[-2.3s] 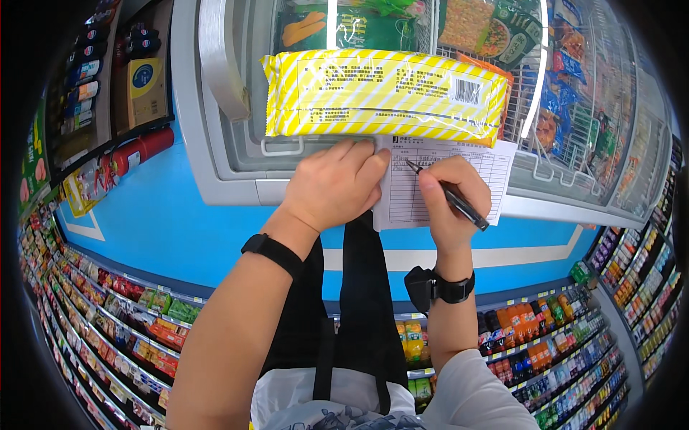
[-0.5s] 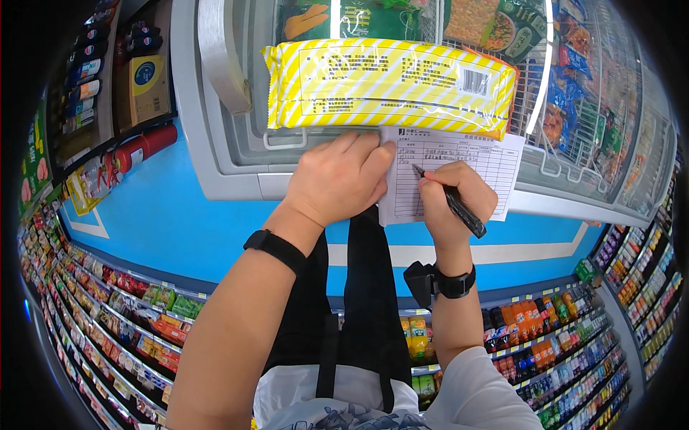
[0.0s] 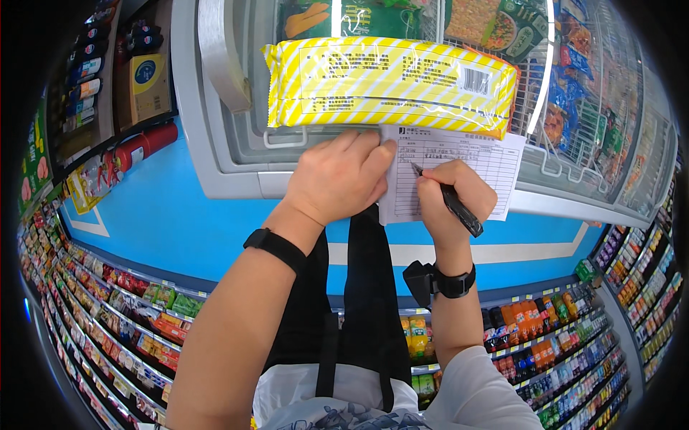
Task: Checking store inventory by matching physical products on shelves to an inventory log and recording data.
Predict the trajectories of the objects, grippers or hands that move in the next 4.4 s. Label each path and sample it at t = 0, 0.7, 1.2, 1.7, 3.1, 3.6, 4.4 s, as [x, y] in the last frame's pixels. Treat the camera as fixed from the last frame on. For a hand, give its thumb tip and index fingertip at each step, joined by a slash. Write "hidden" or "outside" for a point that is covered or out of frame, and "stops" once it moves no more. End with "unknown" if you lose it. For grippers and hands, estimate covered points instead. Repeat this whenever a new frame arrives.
yellow striped biscuit pack: [392, 85] [392, 85] [392, 85] [392, 85] [198, 286] [207, 342] [215, 405]
white inventory log pad: [450, 175] [450, 175] [450, 176] [445, 175] [441, 154] [456, 140] hidden
black pen: [449, 200] [465, 203] [549, 209] [491, 186] [481, 170] [503, 149] hidden
right hand: [427, 173]/[429, 176] [438, 177]/[442, 178] [548, 183]/[547, 169] [488, 161]/[493, 148] [474, 162]/[487, 138] [499, 142]/[510, 117] [362, 228]/[368, 218]

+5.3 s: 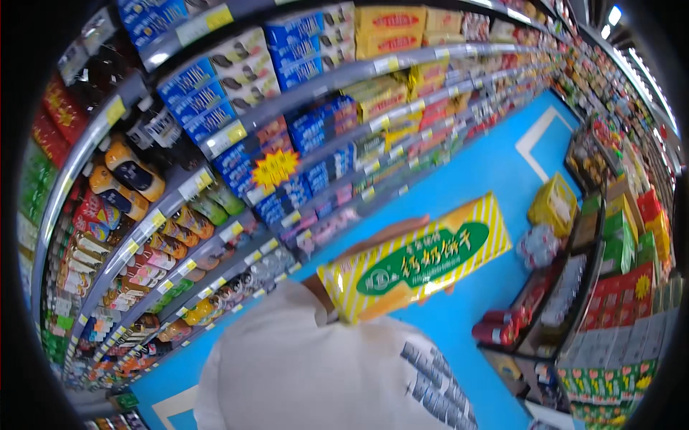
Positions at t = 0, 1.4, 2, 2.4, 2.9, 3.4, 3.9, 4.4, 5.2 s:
yellow striped biscuit pack: [416, 261] [402, 160] [406, 149] [429, 155] [458, 164] [475, 314] [400, 417] outside outside
black pen: hidden hidden hidden hidden hidden [306, 394] outside outside outside
left hand: [387, 238]/[413, 258] [385, 156]/[406, 172] [390, 140]/[410, 155] [409, 133]/[428, 149] [474, 131]/[493, 156] [509, 309]/[497, 328] outside/[405, 428] outside outside
right hand: [450, 360]/[452, 359] [475, 261]/[477, 262] [471, 251]/[474, 251] [460, 258]/[463, 259] [407, 337]/[409, 338] [312, 392]/[313, 393] outside outside outside

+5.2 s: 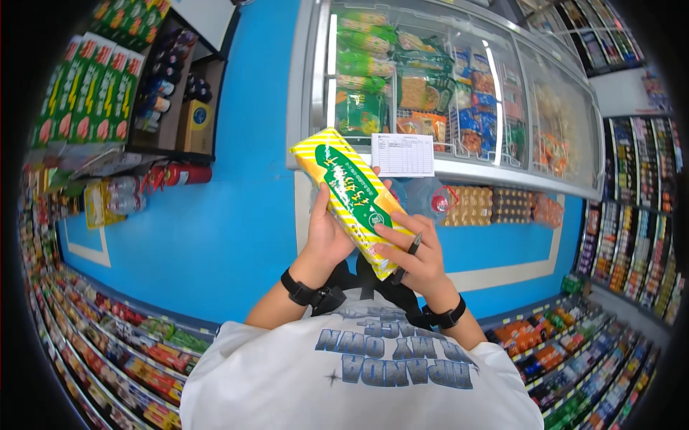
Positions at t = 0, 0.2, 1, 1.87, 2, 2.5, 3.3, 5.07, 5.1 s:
yellow striped biscuit pack: [353, 202] [358, 215] [418, 244] [454, 227] [452, 220] [469, 154] [430, 110] [393, 156] [393, 156]
white inventory log pad: [403, 155] [403, 155] [403, 155] [403, 155] [403, 155] [402, 156] [398, 164] [364, 173] [365, 172]
black pen: [407, 259] [444, 258] [493, 223] [506, 229] [503, 231] [493, 189] [476, 141] [398, 187] [397, 187]
left hand: [319, 178]/[362, 161] [319, 201]/[364, 165] [334, 206]/[385, 218] [393, 225]/[396, 207] [391, 215]/[395, 204] [374, 164]/[374, 148] [373, 157]/[370, 151] [336, 172]/[339, 173] [336, 168]/[342, 171]
right hand: [387, 254]/[380, 246] [407, 266]/[418, 242] [475, 220]/[475, 197] [491, 224]/[493, 202] [489, 226]/[491, 206] [501, 187]/[498, 178] [468, 128]/[468, 123] [390, 175]/[400, 175] [387, 173]/[397, 174]

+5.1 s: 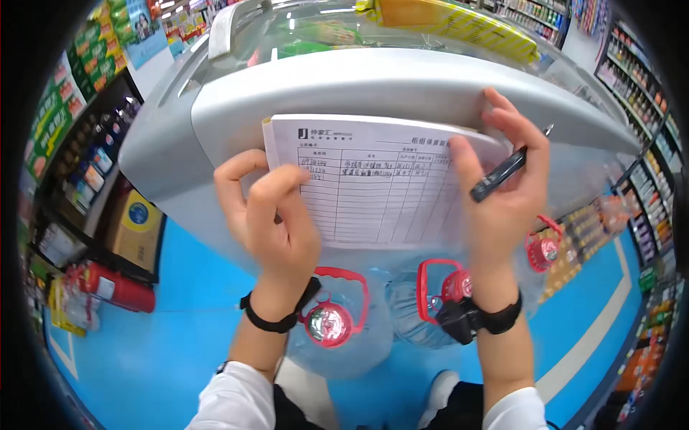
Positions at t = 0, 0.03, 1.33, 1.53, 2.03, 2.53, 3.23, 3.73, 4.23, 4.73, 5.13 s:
white inventory log pad: [382, 183] [383, 184] [399, 215] [380, 251] [334, 323] [327, 328] [332, 324] [346, 325] [348, 331] [355, 329] [349, 328]
black pen: [510, 166] [507, 167] [482, 205] [455, 236] [374, 326] [355, 331] [351, 303] [350, 328] [347, 323] stops
left hand: [279, 177]/[287, 172] [282, 177]/[301, 178] [373, 215]/[368, 196] [356, 241]/[355, 222] [317, 327]/[321, 308] [314, 329]/[316, 286] [335, 383]/[342, 360] [339, 380]/[343, 359] [349, 375]/[343, 359] [355, 377]/[356, 357] [347, 375]/[349, 355]
right hand: [468, 137]/[501, 110] [456, 139]/[492, 110] [449, 169]/[457, 164] [424, 220]/[423, 208] [351, 343]/[354, 327] [347, 322]/[340, 332] [325, 311]/[331, 300] [331, 328]/[333, 322] [335, 323]/[334, 317] stops

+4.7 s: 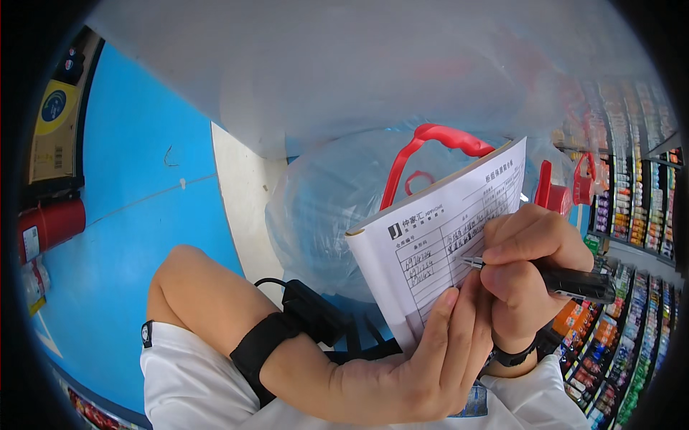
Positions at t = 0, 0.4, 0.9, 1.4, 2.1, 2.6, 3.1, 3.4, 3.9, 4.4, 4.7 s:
white inventory log pad: [441, 245] [426, 242] stops
black pen: [540, 275] [521, 273] [520, 273] [520, 274] [522, 269] [520, 267] [519, 271] [519, 274] [528, 266] stops
left hand: [460, 332]/[465, 302] [447, 330]/[451, 299] [446, 327]/[452, 298] [447, 325]/[460, 294] [431, 320]/[450, 290] [434, 324]/[450, 290] [434, 326]/[450, 290] [434, 326]/[452, 287] [446, 316]/[456, 294] stops
right hand: [489, 263]/[492, 254] [470, 258]/[472, 250] [468, 259]/[472, 249] [469, 261]/[473, 251] [474, 256]/[481, 250] [473, 256]/[480, 248] [472, 259]/[479, 250] [472, 263]/[479, 255] [483, 254]/[488, 248] stops

